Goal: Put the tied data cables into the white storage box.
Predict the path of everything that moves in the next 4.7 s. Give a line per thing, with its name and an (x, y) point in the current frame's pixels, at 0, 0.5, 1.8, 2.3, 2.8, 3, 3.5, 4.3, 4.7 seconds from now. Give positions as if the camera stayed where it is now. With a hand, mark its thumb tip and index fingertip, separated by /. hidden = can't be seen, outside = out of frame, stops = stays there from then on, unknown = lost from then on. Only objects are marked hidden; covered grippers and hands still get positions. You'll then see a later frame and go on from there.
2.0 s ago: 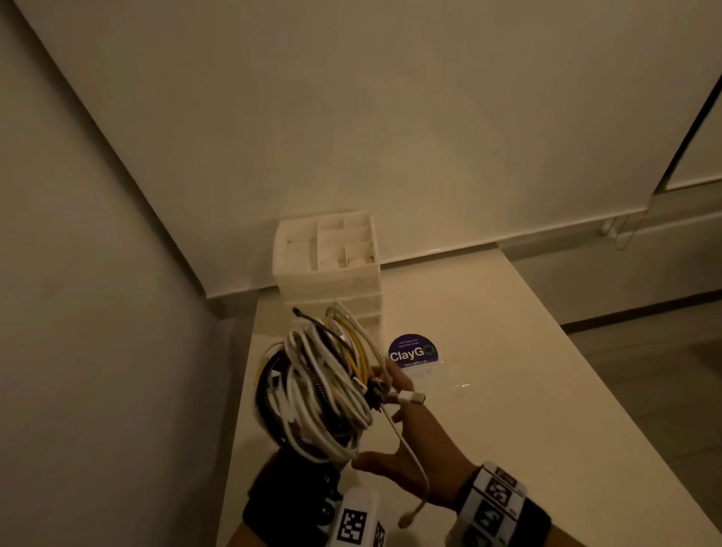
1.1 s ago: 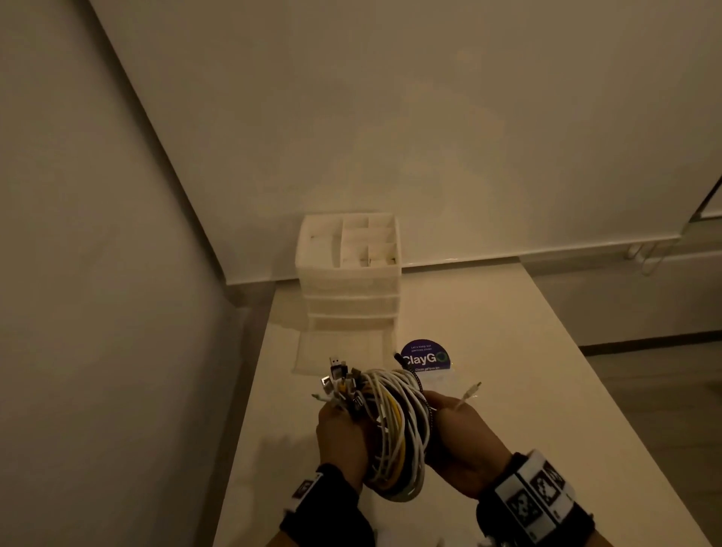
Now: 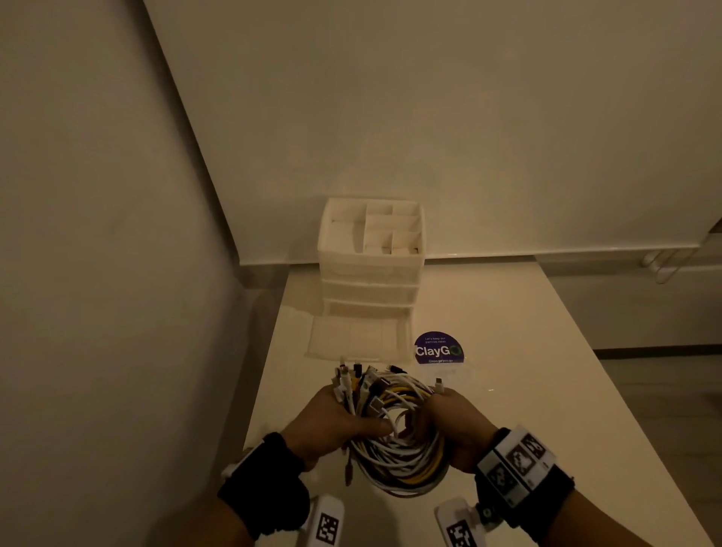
coiled bundle of data cables: (397, 431) (382, 442) (377, 282) (372, 280) (373, 281) (372, 274) (371, 270) (366, 276) (362, 276)
left hand: (390, 428)/(391, 398) (379, 434)/(382, 424) (368, 312)/(350, 328) (362, 313)/(357, 323) (371, 313)/(337, 318) (371, 313)/(331, 309) (373, 316)/(351, 293) (363, 333)/(354, 311) (365, 336)/(358, 319)
right hand: (424, 432)/(410, 418) (397, 421)/(389, 418) (387, 318)/(380, 323) (393, 315)/(390, 326) (379, 345)/(389, 306) (379, 341)/(388, 306) (373, 333)/(375, 313) (373, 330)/(377, 313) (372, 331)/(370, 317)

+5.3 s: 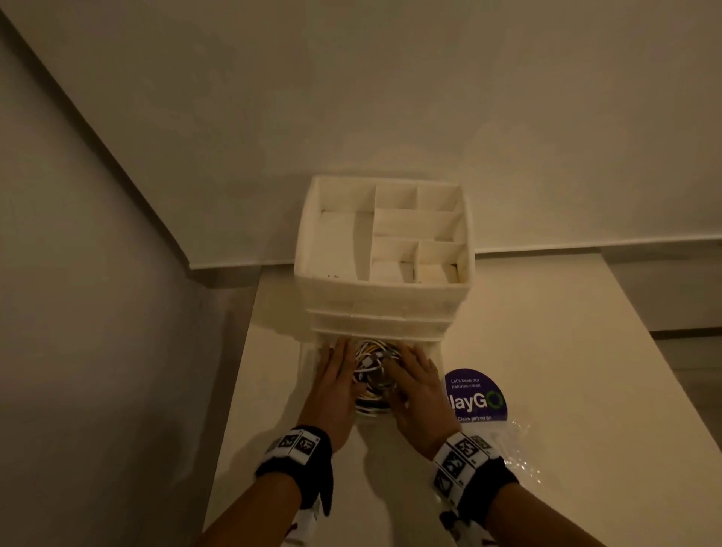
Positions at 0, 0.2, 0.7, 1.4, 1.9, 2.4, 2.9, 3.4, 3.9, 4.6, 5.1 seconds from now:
coiled bundle of data cables: (373, 376) (383, 376) (371, 339) (371, 339) (371, 339) (371, 339) (379, 342) (380, 345) (386, 346) (371, 349) hidden
translucent plastic drawer: (373, 383) (373, 383) (375, 381) (379, 372) (380, 364) (377, 357) (382, 356) (381, 355) (383, 355) (379, 356) (378, 349)
left hand: (359, 381)/(348, 341) (344, 370)/(344, 339) (326, 357)/(327, 319) (313, 388)/(315, 323) (337, 389)/(320, 317) (340, 371)/(323, 329) (377, 341)/(321, 322) (371, 339)/(316, 324) (377, 338)/(303, 327) (338, 368)/(323, 328) (328, 342)/(316, 342)
right hand: (387, 391)/(380, 358) (427, 358)/(429, 346) (438, 365)/(433, 326) (454, 388)/(446, 320) (433, 385)/(439, 324) (429, 366)/(440, 335) (439, 369)/(438, 335) (436, 369)/(439, 336) (435, 366)/(439, 336) (435, 362)/(444, 336) (431, 341)/(442, 338)

